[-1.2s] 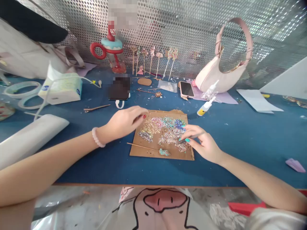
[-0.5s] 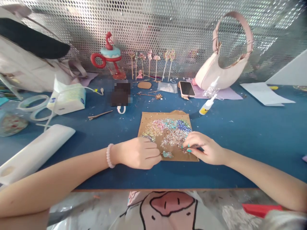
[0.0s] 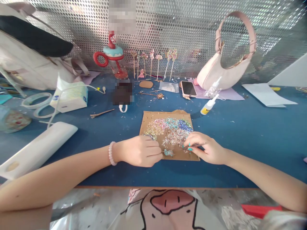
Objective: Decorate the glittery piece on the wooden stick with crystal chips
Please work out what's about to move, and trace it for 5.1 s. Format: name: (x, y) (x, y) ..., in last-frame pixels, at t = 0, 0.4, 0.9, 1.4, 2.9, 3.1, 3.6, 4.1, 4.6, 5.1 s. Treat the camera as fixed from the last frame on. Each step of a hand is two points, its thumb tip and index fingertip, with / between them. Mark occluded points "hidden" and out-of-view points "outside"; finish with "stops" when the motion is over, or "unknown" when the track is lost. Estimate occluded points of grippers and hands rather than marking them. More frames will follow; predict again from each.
metal tweezers: (193, 146) (193, 146) (193, 147) (193, 145) (201, 149) (201, 149) (201, 150) (200, 149) (198, 142) (196, 142)
left hand: (160, 157)/(158, 158) (159, 157)/(158, 159) (160, 158)/(164, 159) (161, 160)/(165, 160) (160, 159)/(165, 159) (160, 160)/(165, 159) (161, 161)/(166, 159) (160, 161)/(165, 160) (160, 161)/(165, 160) (157, 161)/(165, 162)
right hand: (190, 146)/(186, 148) (190, 146)/(186, 148) (190, 146)/(186, 149) (190, 144)/(186, 145) (197, 149)/(194, 153) (197, 150)/(194, 153) (196, 150)/(193, 154) (196, 149)/(191, 154) (194, 144)/(189, 148) (190, 145)/(185, 146)

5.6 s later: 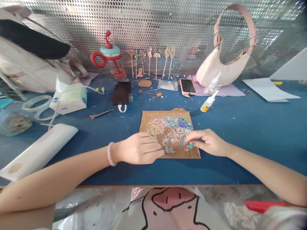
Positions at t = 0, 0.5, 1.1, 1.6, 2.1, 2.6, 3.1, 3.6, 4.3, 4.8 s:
wooden stick with glittery ornament: (167, 150) (168, 152) (161, 154) (167, 158) (168, 157) stops
metal tweezers: (195, 141) (196, 138) (196, 130) (194, 130) (192, 132) (191, 131) (192, 137) (192, 137) (191, 136) (193, 137)
left hand: (160, 154)/(163, 153) (161, 149)/(155, 152) (153, 150)/(150, 155) (157, 162)/(163, 164) (159, 162)/(168, 161) (158, 163)/(172, 156) (157, 161)/(169, 156) stops
right hand: (189, 142)/(184, 145) (190, 140)/(186, 142) (191, 131)/(185, 131) (189, 132)/(184, 130) (189, 133)/(183, 132) (187, 134)/(187, 132) (185, 139)/(184, 138) (186, 140)/(184, 139) (186, 138)/(184, 138) (188, 140)/(186, 139)

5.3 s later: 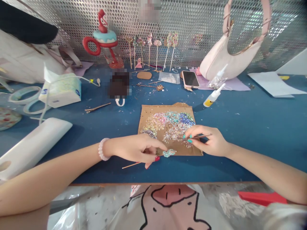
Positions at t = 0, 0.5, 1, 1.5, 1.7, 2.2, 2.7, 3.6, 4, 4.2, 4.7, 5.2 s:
right hand: (191, 140)/(189, 139) (192, 133)/(188, 134) (190, 137)/(188, 137) (193, 135)/(190, 135) (193, 136)/(190, 137) (191, 135)/(187, 137) stops

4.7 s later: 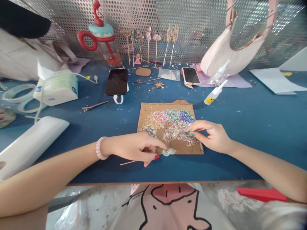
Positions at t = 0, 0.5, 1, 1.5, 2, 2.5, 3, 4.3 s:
wooden stick with glittery ornament: (166, 153) (166, 153) (166, 152) (166, 152) (166, 152) (165, 153) (165, 170) (165, 166)
metal tweezers: (197, 131) (197, 132) (195, 134) (195, 129) (196, 130) (199, 122) (198, 132) (197, 131)
left hand: (159, 156)/(169, 154) (159, 157)/(169, 155) (159, 156)/(169, 155) (160, 157)/(169, 154) (160, 157)/(169, 153) (157, 156)/(168, 153) (155, 172)/(169, 170) (157, 170)/(169, 168)
right hand: (192, 131)/(188, 132) (191, 132)/(189, 135) (190, 133)/(187, 136) (193, 128)/(189, 131) (194, 130)/(190, 132) (195, 121)/(196, 121) (191, 137)/(190, 135) (192, 133)/(187, 135)

